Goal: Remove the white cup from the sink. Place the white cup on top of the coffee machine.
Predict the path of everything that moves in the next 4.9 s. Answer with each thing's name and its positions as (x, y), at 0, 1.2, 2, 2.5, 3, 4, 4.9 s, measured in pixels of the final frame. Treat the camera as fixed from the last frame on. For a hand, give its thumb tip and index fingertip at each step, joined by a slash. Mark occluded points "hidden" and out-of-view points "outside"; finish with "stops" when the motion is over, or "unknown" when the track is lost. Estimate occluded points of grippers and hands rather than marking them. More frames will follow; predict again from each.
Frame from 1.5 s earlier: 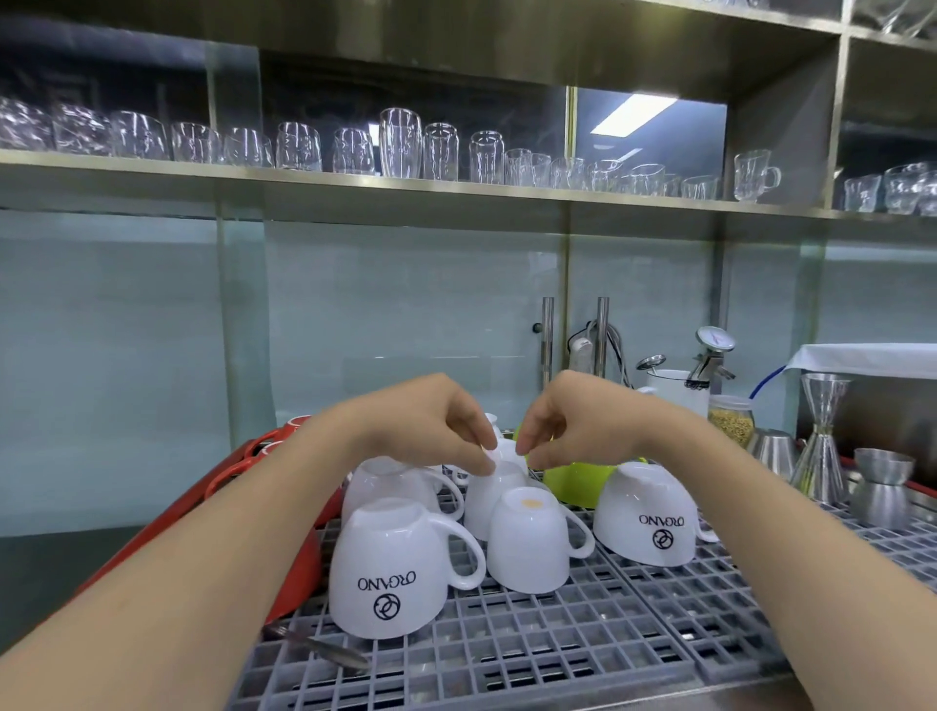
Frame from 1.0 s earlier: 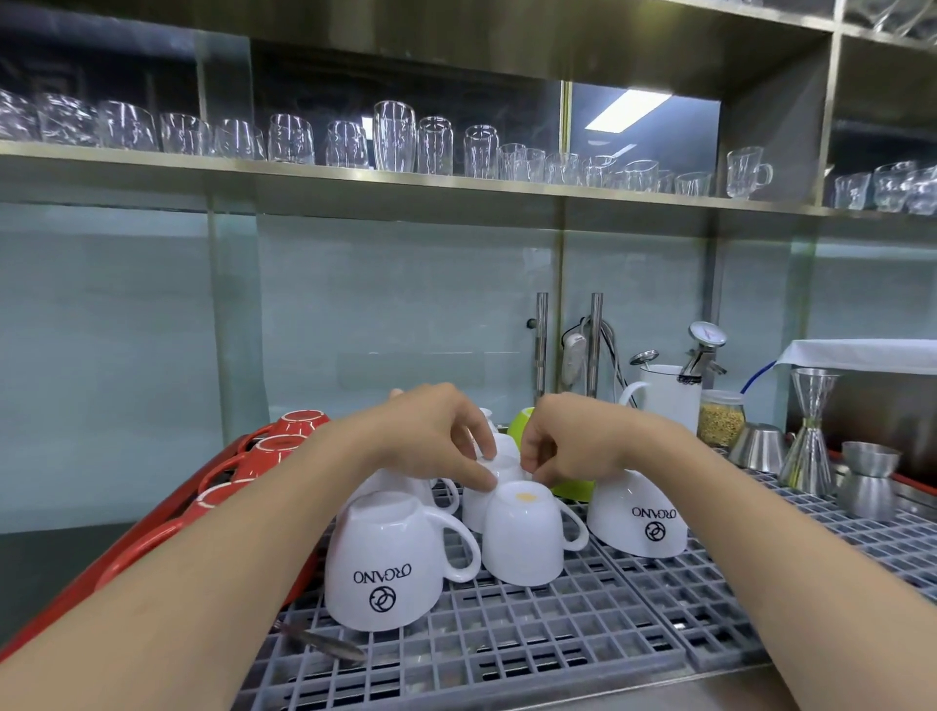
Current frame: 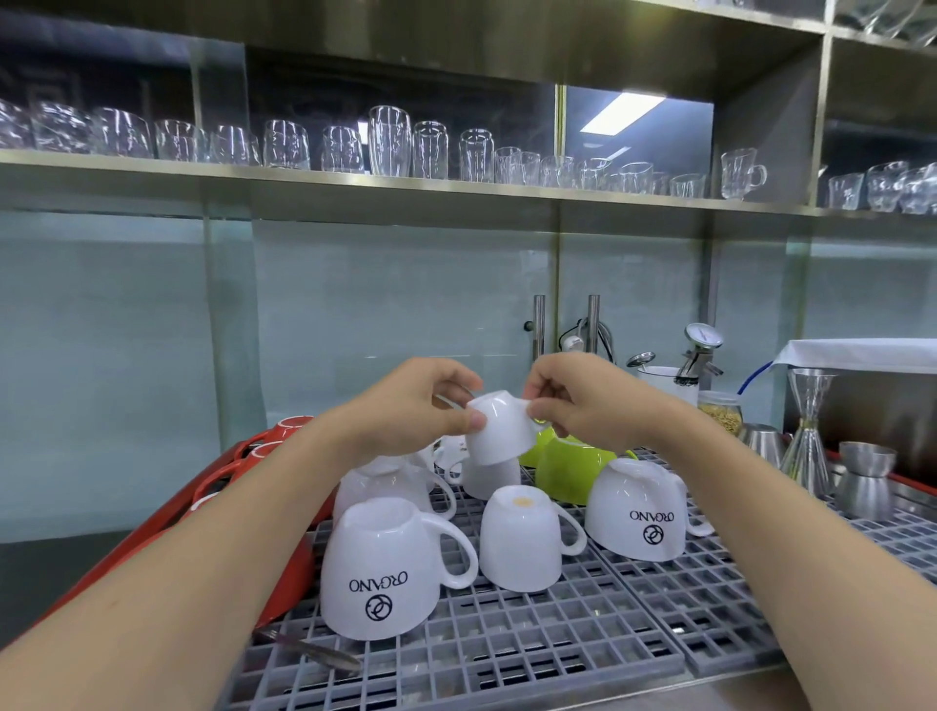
small white espresso cup: (501, 428) (515, 362) (516, 395) (507, 458) (501, 474) (494, 514) (494, 514)
left hand: (480, 423)/(479, 394) (502, 406)/(508, 340) (491, 403)/(475, 405) (475, 479)/(468, 435) (481, 510)/(468, 468) (495, 460)/(481, 446) (502, 519)/(501, 489)
right hand: (532, 403)/(531, 404) (521, 361)/(491, 364) (495, 392)/(509, 393) (482, 471)/(526, 450) (486, 492)/(525, 459) (514, 443)/(523, 441) (531, 491)/(520, 482)

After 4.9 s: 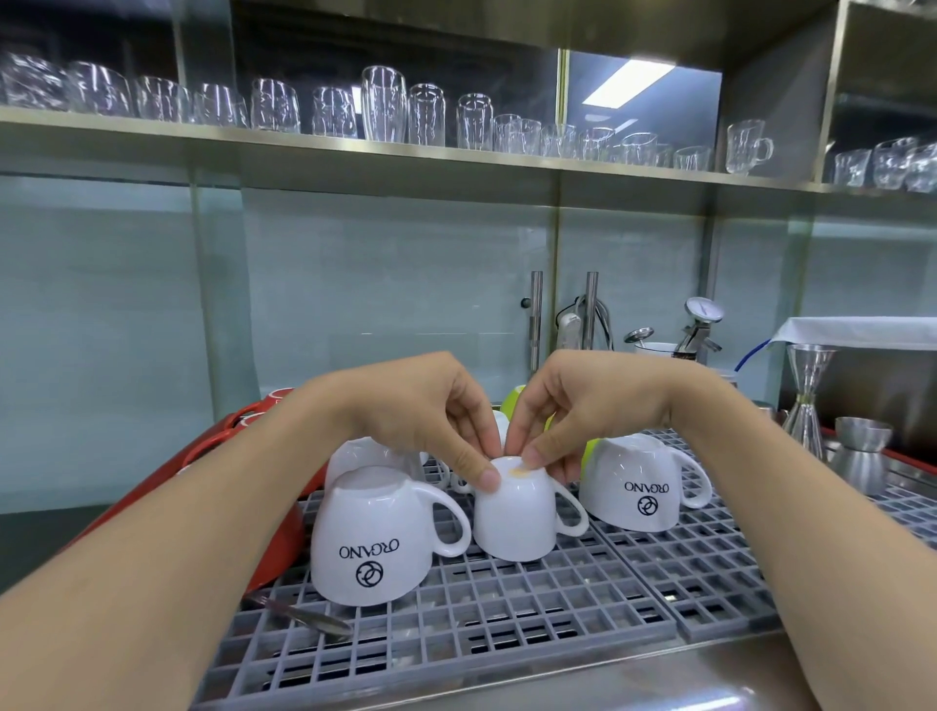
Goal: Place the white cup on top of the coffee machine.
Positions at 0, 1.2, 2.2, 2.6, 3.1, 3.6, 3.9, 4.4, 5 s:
white cup with blue logo: (515, 510) (519, 512) (545, 513) (551, 512) (548, 519) stops
left hand: (495, 488)/(495, 459) (520, 480)/(493, 457) (513, 482)/(515, 460) (520, 476)/(522, 454) (399, 416)/(387, 416) (382, 509)/(354, 475) (392, 523)/(356, 478) (369, 413)/(359, 440) (350, 429)/(329, 456)
right hand: (525, 461)/(514, 452) (519, 461)/(508, 440) (537, 465)/(542, 445) (535, 458)/(549, 439) (451, 395)/(457, 394) (420, 455)/(375, 469) (436, 446)/(374, 473) (443, 430)/(393, 433) (453, 437)/(414, 451)

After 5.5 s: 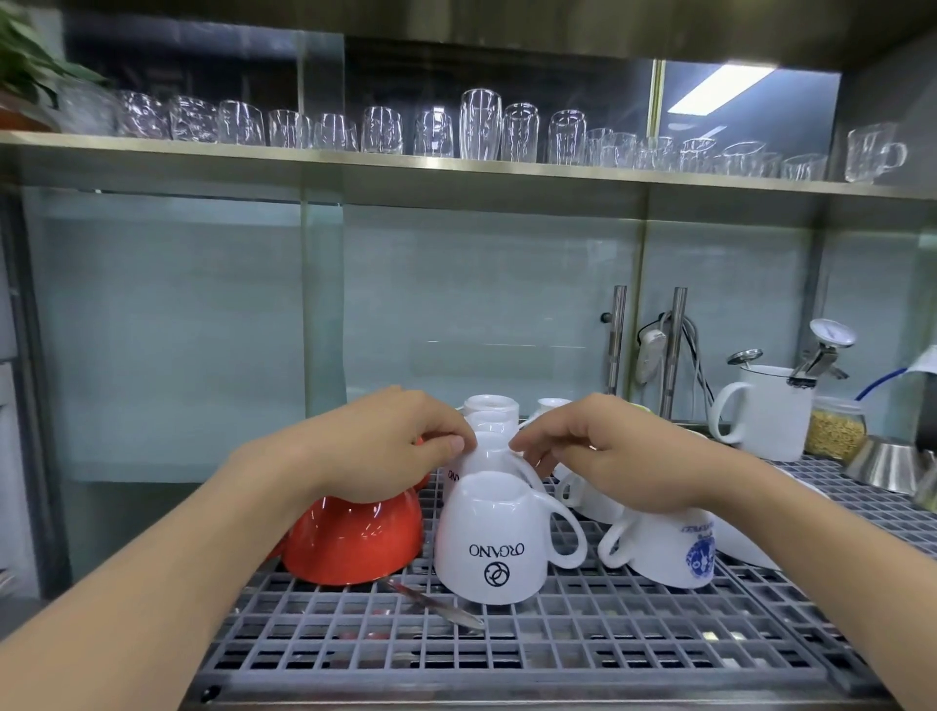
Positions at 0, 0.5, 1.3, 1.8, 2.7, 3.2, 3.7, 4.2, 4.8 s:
large white Organo cup: (492, 537) (492, 537) (492, 537) (492, 537) (492, 537) (492, 537) (515, 557) (511, 545) (515, 537)
left hand: (459, 438)/(477, 448) (481, 454)/(480, 458) (498, 482)/(466, 458) (454, 466)/(454, 463) (440, 453)/(463, 461) (547, 485)/(471, 474) (539, 538)/(461, 483) (495, 511)/(444, 467) (514, 509)/(458, 469)
right hand: (559, 437)/(510, 446) (558, 439)/(509, 449) (553, 437)/(495, 429) (565, 442)/(500, 447) (557, 447)/(499, 447) (549, 423)/(517, 438) (530, 420)/(526, 464) (543, 409)/(547, 449) (531, 455)/(522, 467)

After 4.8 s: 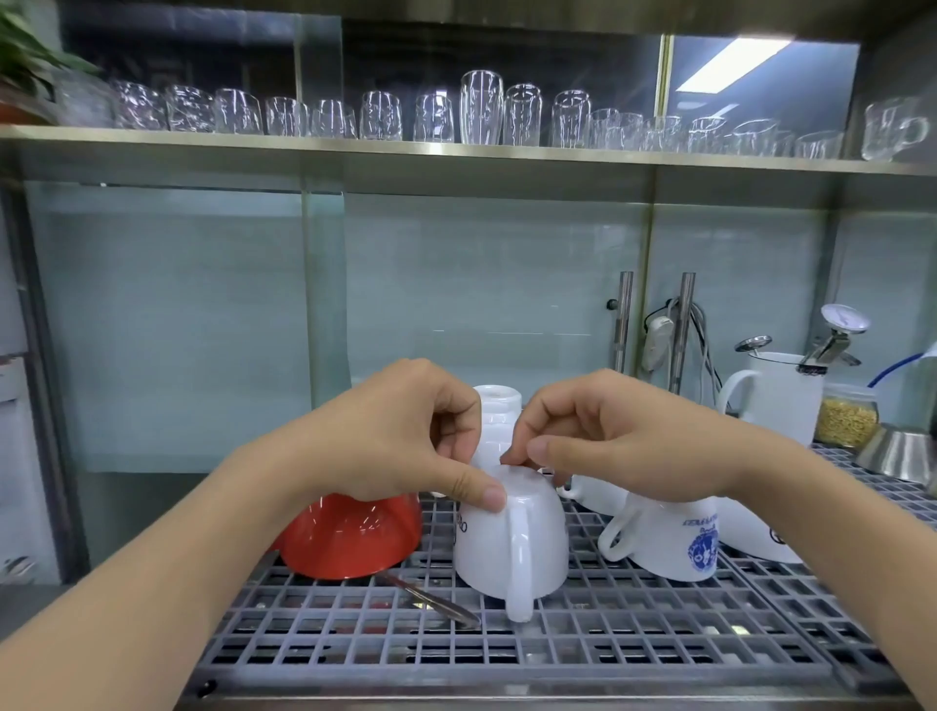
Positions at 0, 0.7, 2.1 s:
left hand: (512, 504)/(455, 464) (515, 545)/(463, 498) (483, 507)/(465, 487)
right hand: (530, 449)/(520, 460) (533, 514)/(498, 459) (529, 512)/(514, 458)

